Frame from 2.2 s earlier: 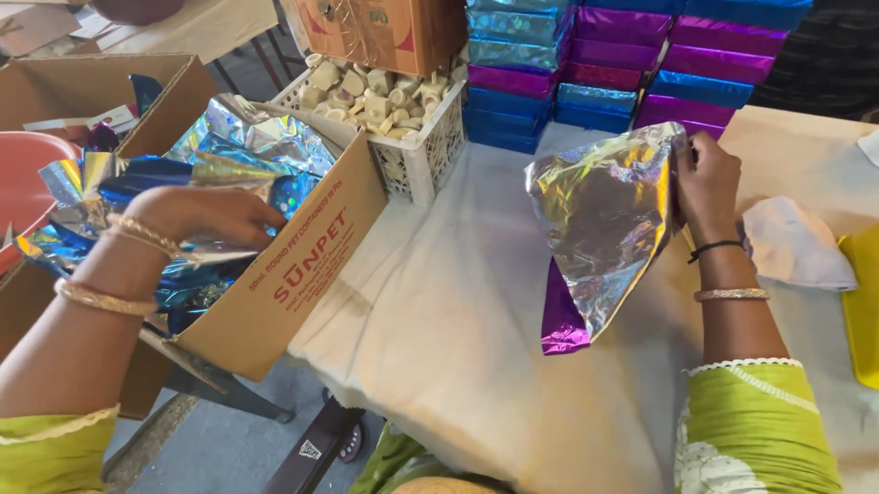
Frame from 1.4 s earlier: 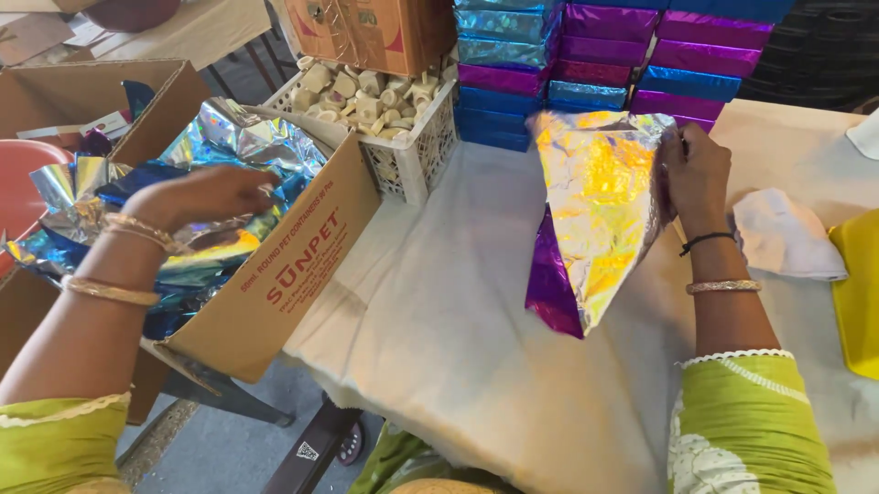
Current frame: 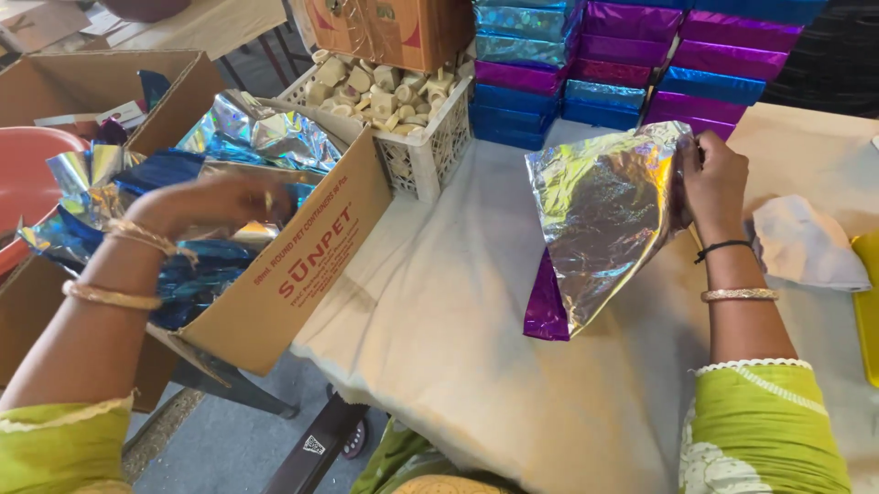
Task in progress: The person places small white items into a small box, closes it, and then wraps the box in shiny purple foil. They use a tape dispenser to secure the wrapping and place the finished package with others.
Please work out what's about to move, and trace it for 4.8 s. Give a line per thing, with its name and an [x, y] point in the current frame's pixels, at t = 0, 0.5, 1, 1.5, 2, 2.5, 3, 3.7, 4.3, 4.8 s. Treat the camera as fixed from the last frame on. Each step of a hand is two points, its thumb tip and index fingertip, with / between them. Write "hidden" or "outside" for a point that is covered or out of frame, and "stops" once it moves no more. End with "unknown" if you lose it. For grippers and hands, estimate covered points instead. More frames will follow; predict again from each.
purple and silver foil sheet: [602, 224] [611, 223] [621, 217] [619, 227] [619, 227] [623, 239] [627, 238] [631, 245] [605, 229] [684, 221]
bunch of blue and silver foil sheets: [192, 220] [203, 214] [207, 221] [211, 219] [212, 222] [211, 224] [212, 222] [223, 210] [352, 172] [352, 172]
left hand: [273, 227]/[286, 214] [273, 224]/[288, 200] [192, 225]/[196, 217] [242, 228]/[247, 222] [220, 212]/[219, 209] [280, 197]/[278, 175] [288, 217]/[272, 175] [234, 184]/[208, 140] [628, 139]/[607, 94] [673, 130]/[674, 120]
right hand: [686, 138]/[694, 151] [696, 139]/[704, 153] [692, 139]/[698, 153] [693, 143]/[698, 161] [691, 150]/[695, 162] [691, 157]/[696, 172] [691, 160]/[697, 174] [697, 170]/[703, 178] [718, 160]/[723, 168] [755, 178]/[750, 164]

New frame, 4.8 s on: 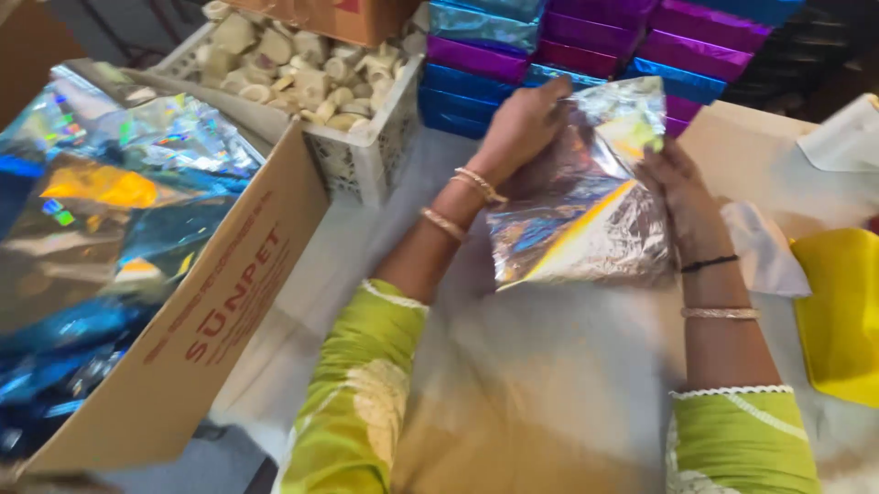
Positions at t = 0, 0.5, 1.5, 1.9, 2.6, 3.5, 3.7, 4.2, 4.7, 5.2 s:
purple and silver foil sheet: [588, 199] [513, 235] [520, 274] [508, 238] [527, 241] [527, 225] [533, 219] [543, 246] [554, 244] [552, 251]
small white and pink box: hidden hidden [565, 163] [632, 191] [651, 197] [651, 197] [641, 191] [636, 189] [617, 148] [602, 187]
left hand: [566, 107]/[565, 95] [496, 91]/[476, 86] [509, 191]/[513, 169] [513, 174]/[530, 171] [495, 171]/[521, 156] [548, 243]/[540, 194] [551, 260]/[558, 203] [542, 261]/[565, 207] [549, 263]/[577, 206] [525, 193]/[547, 145]
right hand: [644, 150]/[637, 134] [568, 168]/[571, 170] [576, 190]/[602, 142] [640, 184]/[659, 143] [526, 235]/[529, 224] [603, 187]/[609, 177] [647, 172]/[685, 156] [638, 183]/[658, 162] [627, 157]/[642, 121] [596, 198]/[613, 146]

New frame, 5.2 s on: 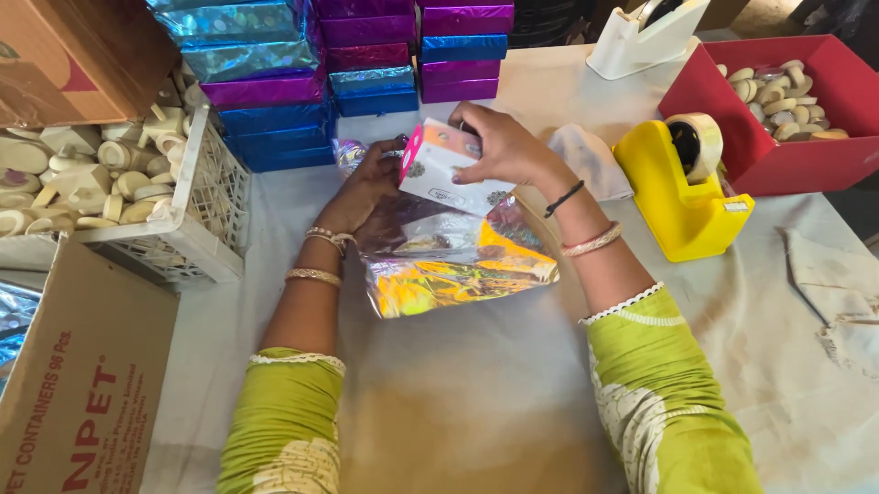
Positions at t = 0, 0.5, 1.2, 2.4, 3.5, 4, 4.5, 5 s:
purple and silver foil sheet: [442, 240] [430, 228] [442, 234] [445, 191] [446, 214] [444, 180] [436, 189] [440, 192]
small white and pink box: [456, 169] [439, 221] [444, 204] [447, 188] [462, 187] stops
left hand: [398, 194]/[405, 143] [418, 192]/[422, 175] [436, 251]/[455, 172] [440, 228]/[439, 168] [485, 305]/[484, 276] [457, 180]/[459, 178] [439, 178]/[433, 171] [439, 177]/[430, 172]
right hand: [457, 180]/[454, 128] [446, 221]/[430, 182] [496, 191]/[490, 182] [490, 151]/[501, 140] [471, 153]/[470, 133] [493, 141]/[502, 123] [479, 196]/[476, 182] [513, 217]/[500, 201]

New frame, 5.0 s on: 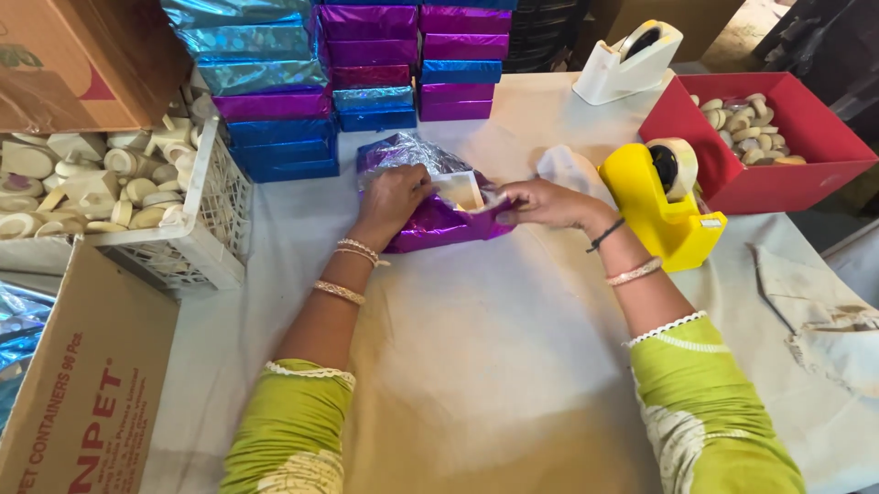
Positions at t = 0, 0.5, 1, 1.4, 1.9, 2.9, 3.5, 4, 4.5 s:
small white and pink box: [450, 193] [451, 177] [449, 191] [447, 195] [447, 198] [419, 180] [427, 180] [442, 179] [450, 179]
left hand: [432, 188]/[423, 183] [430, 196]/[418, 189] [421, 172]/[412, 189] [439, 194]/[417, 194] [431, 211]/[420, 184] [413, 187]/[414, 184] [374, 208]/[365, 213] [428, 218]/[409, 195] [423, 213]/[408, 199]
right hand: [503, 228]/[490, 212] [510, 187]/[504, 186] [502, 192]/[503, 191] [501, 190]/[504, 183] [466, 255]/[464, 223] [440, 203]/[446, 189] [441, 200]/[444, 191] [458, 207]/[462, 189] [467, 233]/[474, 210]

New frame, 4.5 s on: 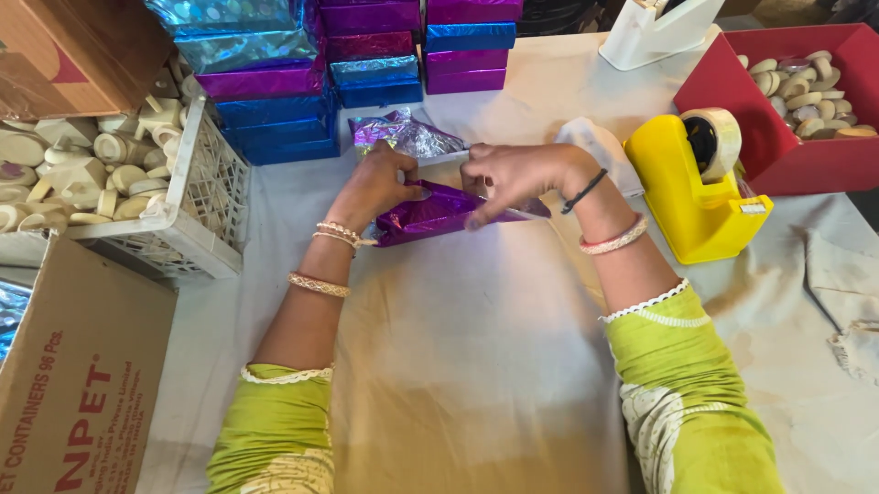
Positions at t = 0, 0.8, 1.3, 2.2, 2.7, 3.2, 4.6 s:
small white and pink box: [442, 172] [440, 164] [442, 164] [446, 161] [433, 169] [424, 171] [422, 162]
left hand: [424, 198]/[409, 183] [421, 194]/[403, 183] [422, 194]/[403, 181] [417, 192]/[445, 168] [418, 193]/[443, 168] [419, 195]/[409, 164] [378, 247]/[383, 230]
right hand: [469, 222]/[478, 196] [472, 176]/[487, 161] [473, 170]/[491, 158] [489, 146]/[492, 135] [449, 169]/[447, 146] [440, 197]/[438, 157] [428, 180]/[435, 153]

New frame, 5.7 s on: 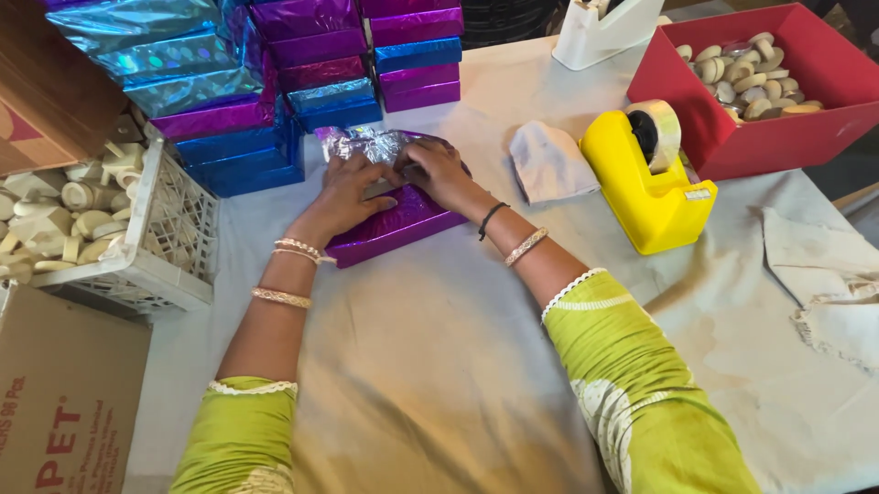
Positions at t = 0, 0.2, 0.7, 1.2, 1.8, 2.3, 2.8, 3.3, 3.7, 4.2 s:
small white and pink box: [387, 185] [390, 186] [394, 185] [399, 185] [404, 181] [403, 181] [406, 179] stops
strip of clear tape: hidden hidden hidden hidden hidden [699, 173] [710, 170] [727, 180] [724, 194] [727, 213]
left hand: [393, 204]/[395, 184] [392, 206]/[402, 183] [390, 216]/[425, 181] [389, 220]/[425, 182] [392, 216]/[429, 178] [394, 216]/[431, 177] [395, 214]/[432, 176] stops
right hand: [404, 177]/[400, 168] [413, 168]/[407, 163] [427, 155]/[420, 152] [437, 130]/[435, 120] [721, 158]/[732, 157] [710, 180]/[708, 180] [724, 177]/[731, 168] [733, 195]/[755, 176] [728, 205]/[758, 198] [727, 216]/[752, 219]

